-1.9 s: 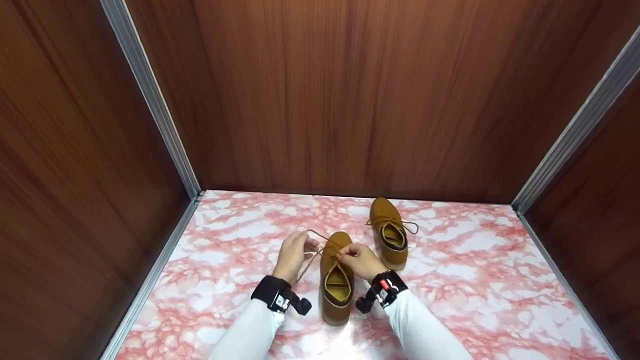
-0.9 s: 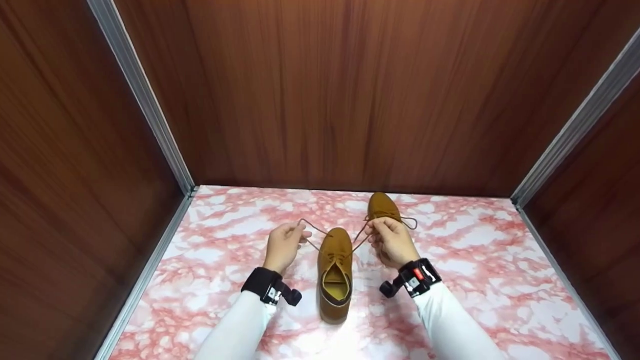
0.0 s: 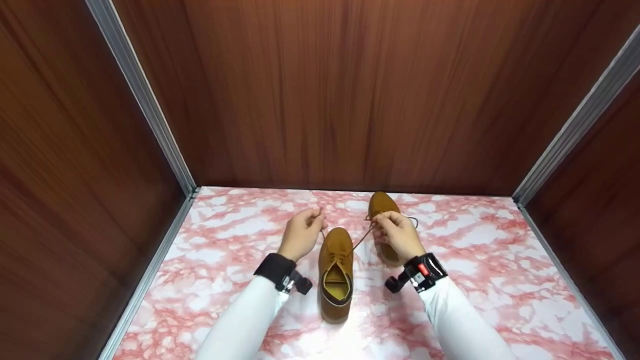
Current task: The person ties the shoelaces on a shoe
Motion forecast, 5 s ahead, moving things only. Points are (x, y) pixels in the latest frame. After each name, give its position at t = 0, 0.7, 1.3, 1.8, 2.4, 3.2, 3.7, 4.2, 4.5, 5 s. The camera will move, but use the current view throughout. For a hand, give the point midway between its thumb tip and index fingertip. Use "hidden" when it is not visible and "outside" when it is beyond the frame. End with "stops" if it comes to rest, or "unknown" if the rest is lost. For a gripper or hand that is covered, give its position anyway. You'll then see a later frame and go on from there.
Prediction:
brown shoelace: (337, 256) (346, 255) (353, 251) (353, 250) (351, 249) (339, 243) stops
left hand: (331, 214) (342, 234) (356, 250) (353, 251) (351, 252) (345, 244) (345, 240) stops
right hand: (381, 216) (385, 216) (380, 214) (375, 212) (369, 213) (365, 214) (366, 231) (357, 248) (357, 251) (365, 249)

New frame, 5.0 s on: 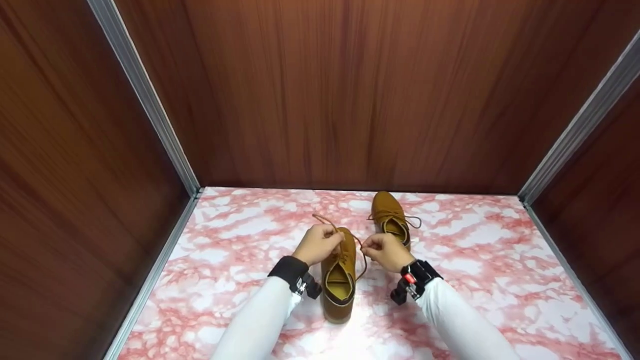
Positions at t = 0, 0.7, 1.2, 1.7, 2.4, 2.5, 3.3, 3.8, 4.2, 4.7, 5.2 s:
brown shoelace: (343, 246) (341, 247) (342, 245) (341, 245) (337, 251) (336, 252) (336, 256) stops
left hand: (346, 236) (345, 229) (345, 232) (345, 235) (340, 238) (340, 239) (338, 241) (336, 245) (336, 249) stops
right hand: (368, 248) (372, 247) (363, 239) (355, 233) (348, 250) (348, 252) (352, 258) (364, 251) (360, 252) (352, 255) (355, 256)

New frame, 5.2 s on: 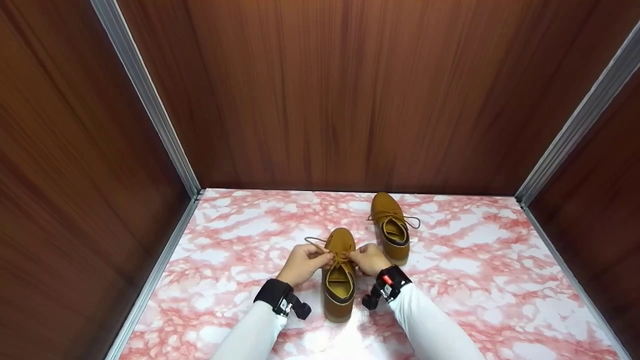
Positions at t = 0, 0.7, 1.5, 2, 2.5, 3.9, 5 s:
left hand: (337, 253) (338, 251) (330, 234) (317, 227) (311, 231) (307, 242) (309, 255)
right hand: (356, 256) (372, 219) (378, 217) (381, 220) (389, 227) (410, 240) (409, 261)

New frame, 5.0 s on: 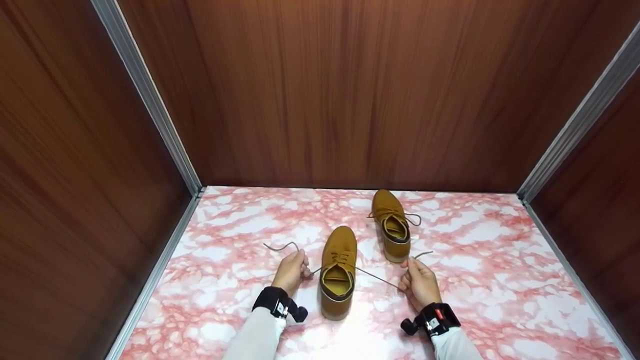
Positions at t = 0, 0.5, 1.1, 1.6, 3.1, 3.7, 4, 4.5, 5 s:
right hand: (409, 258) (406, 257) (406, 258) (402, 258) (391, 226) (383, 226) (377, 226) (333, 204) (348, 231)

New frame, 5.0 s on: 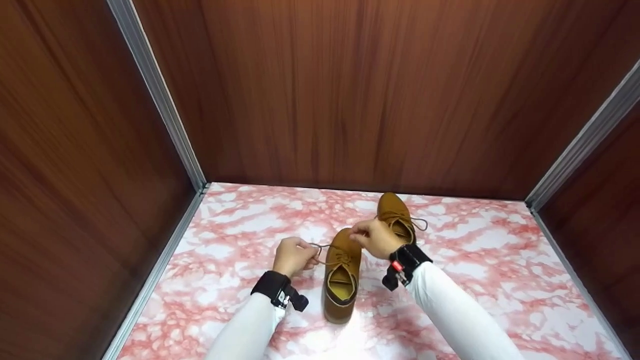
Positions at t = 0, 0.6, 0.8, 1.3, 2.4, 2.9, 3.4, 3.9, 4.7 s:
left hand: (320, 247) (322, 246) (324, 244) (325, 246) (314, 236) (321, 243) (315, 246) (306, 250) (308, 253)
right hand: (354, 233) (339, 259) (339, 263) (341, 260) (345, 261) (346, 261) (347, 259) (348, 256) (351, 249)

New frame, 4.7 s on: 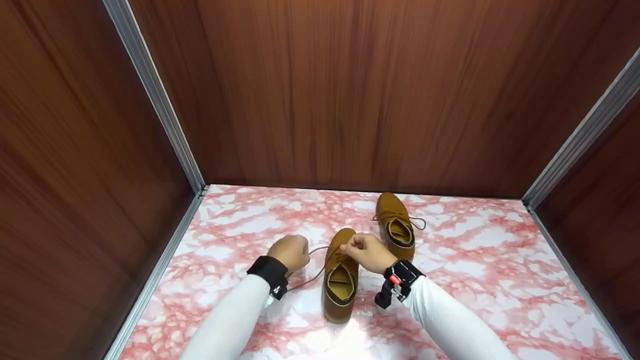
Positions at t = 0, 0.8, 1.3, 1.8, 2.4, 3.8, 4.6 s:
brown shoelace: (333, 256) (333, 255) (341, 260) (341, 261) (347, 259) (343, 264) (346, 265)
left hand: (308, 253) (321, 250) (339, 258) (333, 256) (347, 253) (342, 253) (339, 251)
right hand: (350, 248) (353, 247) (354, 246) (354, 246) (354, 241) (352, 275) (364, 273)

